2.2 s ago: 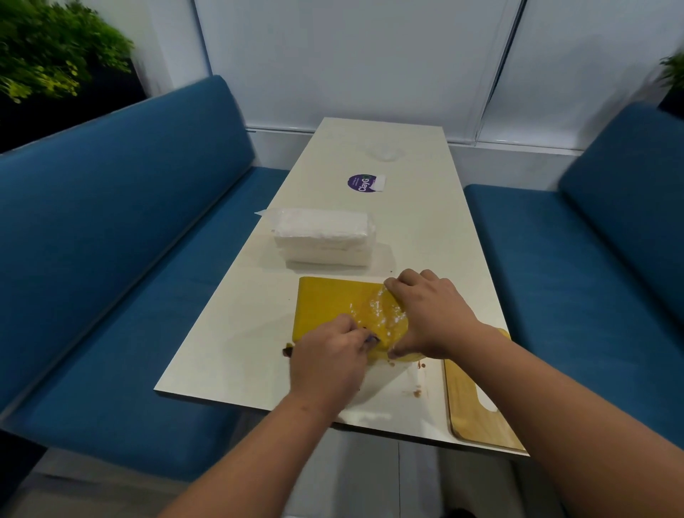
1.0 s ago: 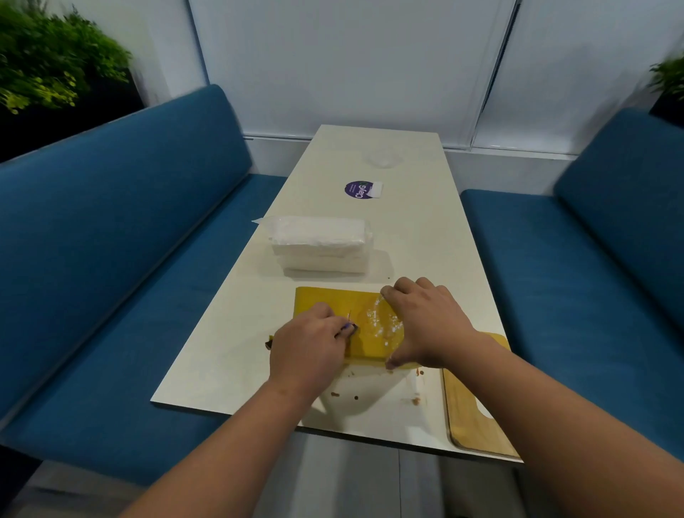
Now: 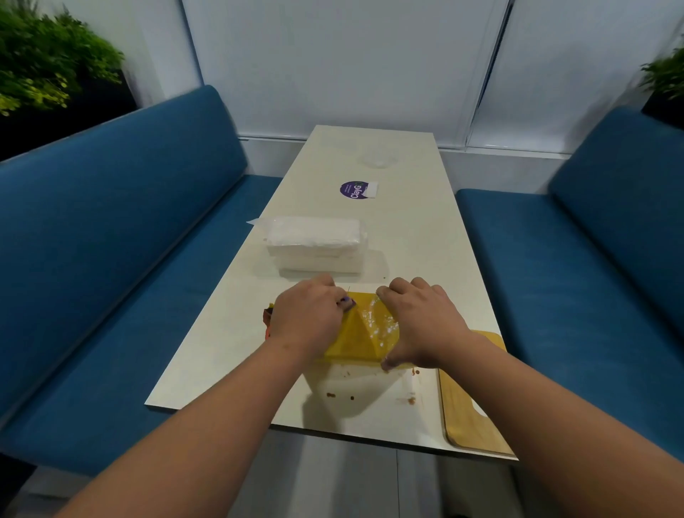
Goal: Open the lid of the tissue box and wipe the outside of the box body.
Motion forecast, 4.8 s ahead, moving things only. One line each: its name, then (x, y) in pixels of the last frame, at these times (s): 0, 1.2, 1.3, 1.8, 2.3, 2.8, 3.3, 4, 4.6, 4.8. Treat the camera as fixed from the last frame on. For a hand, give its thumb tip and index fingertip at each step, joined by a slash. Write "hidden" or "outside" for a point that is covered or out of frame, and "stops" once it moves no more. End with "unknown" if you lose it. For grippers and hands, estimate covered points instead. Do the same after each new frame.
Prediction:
dark multicolored cloth: (310, 313) (320, 315) (320, 321) (336, 346) (324, 349) (316, 325) (323, 321) (323, 332) (320, 333) (330, 345)
left hand: (349, 290)/(348, 296) (365, 293)/(362, 299) (369, 304)/(366, 311) (354, 364)/(348, 332) (351, 356)/(359, 332) (348, 306)/(360, 294) (370, 312)/(371, 312) (367, 335)/(369, 332) (363, 342)/(367, 335) (367, 358)/(374, 354)
right hand: (375, 366)/(374, 287) (376, 367)/(374, 292) (376, 366)/(374, 290) (376, 363)/(373, 286) (375, 362)/(374, 287) (376, 364)/(374, 287) (376, 365)/(374, 290) (376, 365)/(375, 286) (396, 369)/(402, 286) (396, 370)/(402, 288)

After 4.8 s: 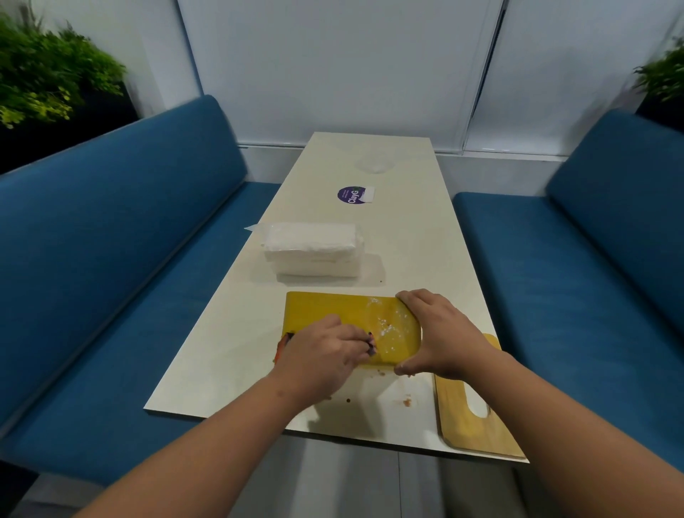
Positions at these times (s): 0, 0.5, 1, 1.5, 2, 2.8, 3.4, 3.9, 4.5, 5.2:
dark multicolored cloth: (324, 348) (330, 326) (329, 332) (351, 321) (353, 328) (339, 347) (342, 339) (364, 349) (357, 327) (321, 352)
left hand: (361, 360)/(368, 356) (383, 302)/(386, 305) (375, 308)/(380, 308) (406, 323)/(410, 323) (402, 330)/(408, 329) (375, 346)/(380, 341) (389, 322)/(393, 318) (412, 349)/(416, 347) (404, 294)/(405, 293) (372, 361)/(369, 363)

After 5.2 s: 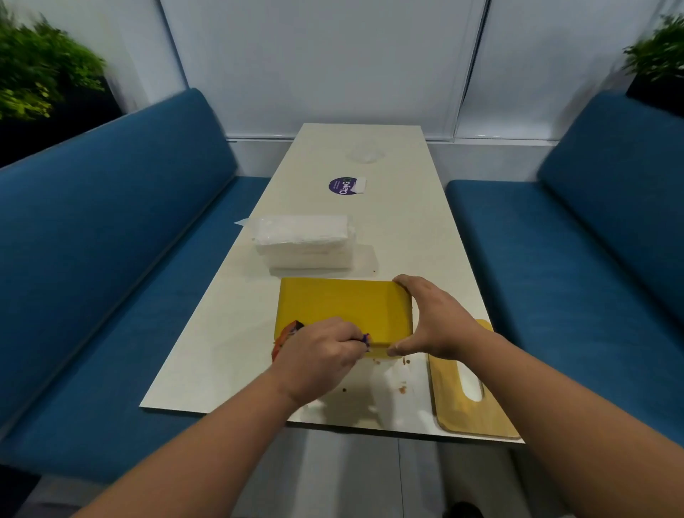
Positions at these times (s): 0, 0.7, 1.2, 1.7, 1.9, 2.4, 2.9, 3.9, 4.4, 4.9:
yellow tissue box body: (344, 317) (345, 319) (346, 318) (344, 319) (347, 320) (330, 302) (349, 303) (356, 306) stops
dark multicolored cloth: (313, 343) (305, 341) (297, 336) (290, 351) (283, 355) (280, 357) (306, 359) (287, 285) (310, 283) (293, 287)
left hand: (364, 351)/(362, 352) (338, 316)/(337, 314) (306, 288)/(312, 282) (286, 293)/(285, 288) (275, 299)/(278, 290) (263, 291)/(274, 289) (292, 287)/(302, 283) (331, 266)/(343, 267) (355, 264)/(365, 263) (326, 250)/(336, 249)
right hand: (383, 352)/(393, 277) (385, 353)/(392, 277) (385, 354)/(394, 278) (351, 357)/(350, 275) (309, 352)/(302, 274) (363, 340)/(367, 255) (365, 331)/(383, 243) (378, 343)/(372, 253) (379, 341)/(371, 254) (378, 335)/(372, 251)

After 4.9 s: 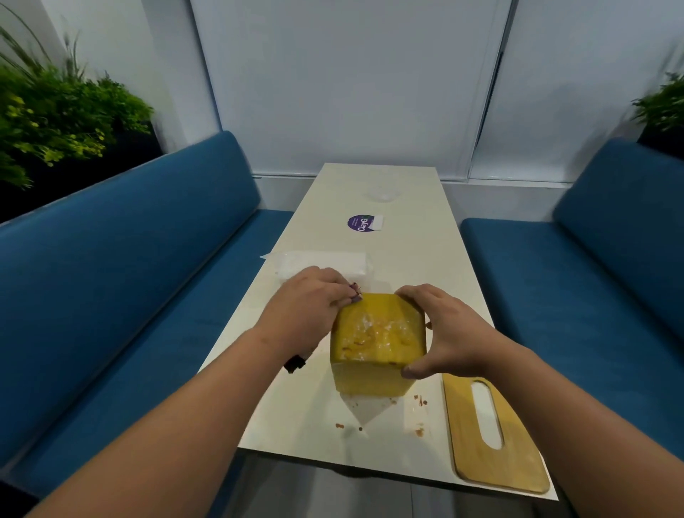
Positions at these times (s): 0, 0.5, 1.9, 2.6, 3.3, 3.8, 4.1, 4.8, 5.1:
dark multicolored cloth: (317, 324) (313, 340) (329, 351) (296, 366) (319, 372) (336, 366) (334, 341) (338, 351) (351, 326)
left hand: (350, 290)/(359, 289) (341, 294)/(346, 293) (360, 353)/(370, 356) (340, 338)/(347, 344) (361, 345)/(369, 344) (380, 349)/(390, 349) (383, 312)/(388, 312) (378, 294)/(372, 295) (368, 323)/(368, 293)
right hand: (398, 375)/(392, 292) (399, 374)/(391, 292) (396, 362)/(393, 285) (397, 370)/(391, 289) (395, 369)/(390, 288) (399, 370)/(391, 288) (397, 369)/(391, 288) (396, 368)/(393, 287) (395, 363)/(402, 280)

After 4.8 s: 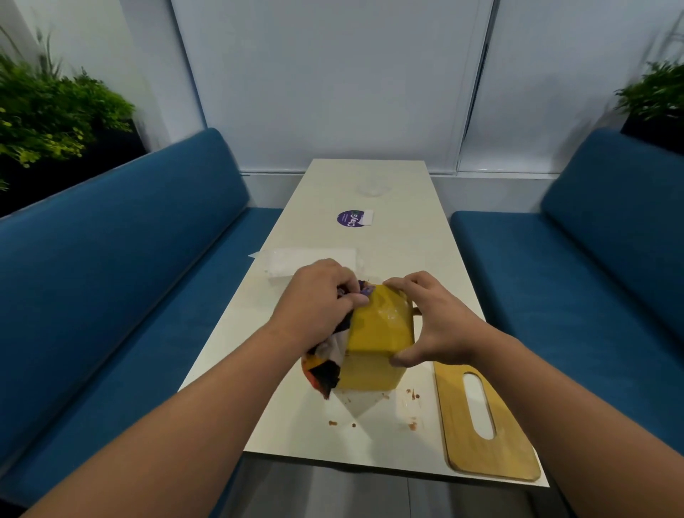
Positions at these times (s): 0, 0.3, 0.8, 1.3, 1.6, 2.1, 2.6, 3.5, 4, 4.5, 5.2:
dark multicolored cloth: (328, 348) (341, 322) (351, 332) (351, 331) (359, 318) (324, 364) (330, 347) (335, 313) (355, 339) (348, 349) (314, 337)
left hand: (367, 289)/(361, 291) (358, 319)/(357, 288) (382, 320)/(389, 311) (388, 296)/(387, 291) (407, 282)/(411, 278) (355, 357)/(365, 353) (344, 333)/(351, 326) (408, 303)/(415, 297) (393, 335)/(398, 332) (370, 357)/(375, 349) (321, 302)/(325, 303)
right hand: (387, 363)/(383, 282) (386, 358)/(391, 274) (386, 355)/(389, 280) (387, 356)/(391, 280) (385, 358)/(391, 281) (386, 352)/(393, 278) (384, 360)/(392, 283) (387, 360)/(389, 285) (388, 353)/(392, 281) (384, 349)/(391, 279) (384, 359)/(389, 280)

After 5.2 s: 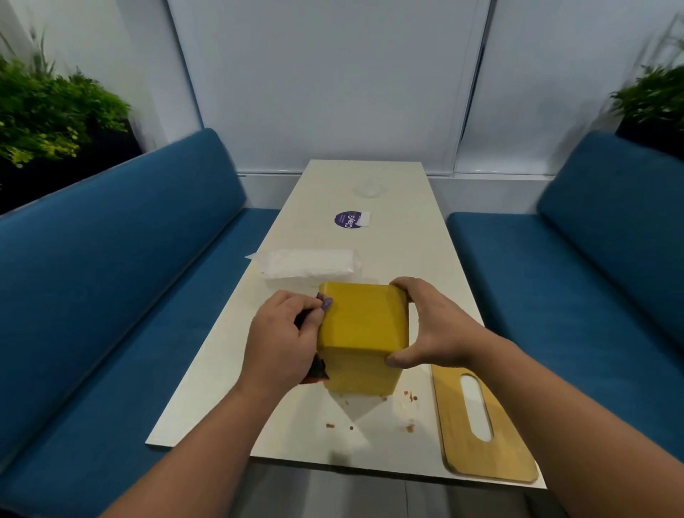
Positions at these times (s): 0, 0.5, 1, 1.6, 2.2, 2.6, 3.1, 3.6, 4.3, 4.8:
yellow tissue box body: (363, 335) (366, 327) (352, 345) (355, 366) stops
dark multicolored cloth: (311, 340) (293, 372) (282, 387) (286, 408) (301, 345) (296, 345) (283, 373) (281, 379) (290, 355) (299, 362)
left hand: (318, 304)/(323, 305) (291, 317)/(295, 321) (274, 334)/(284, 330) (281, 355)/(289, 348) (339, 331)/(346, 326) (327, 329)/(334, 330) (299, 360)/(308, 358) (295, 368)/(303, 367) (316, 335)/(321, 336) (325, 350)/(331, 350)
right hand: (382, 361)/(386, 282) (348, 344)/(339, 262) (409, 395)/(406, 310) (401, 410)/(396, 319) (380, 403)/(374, 320) stops

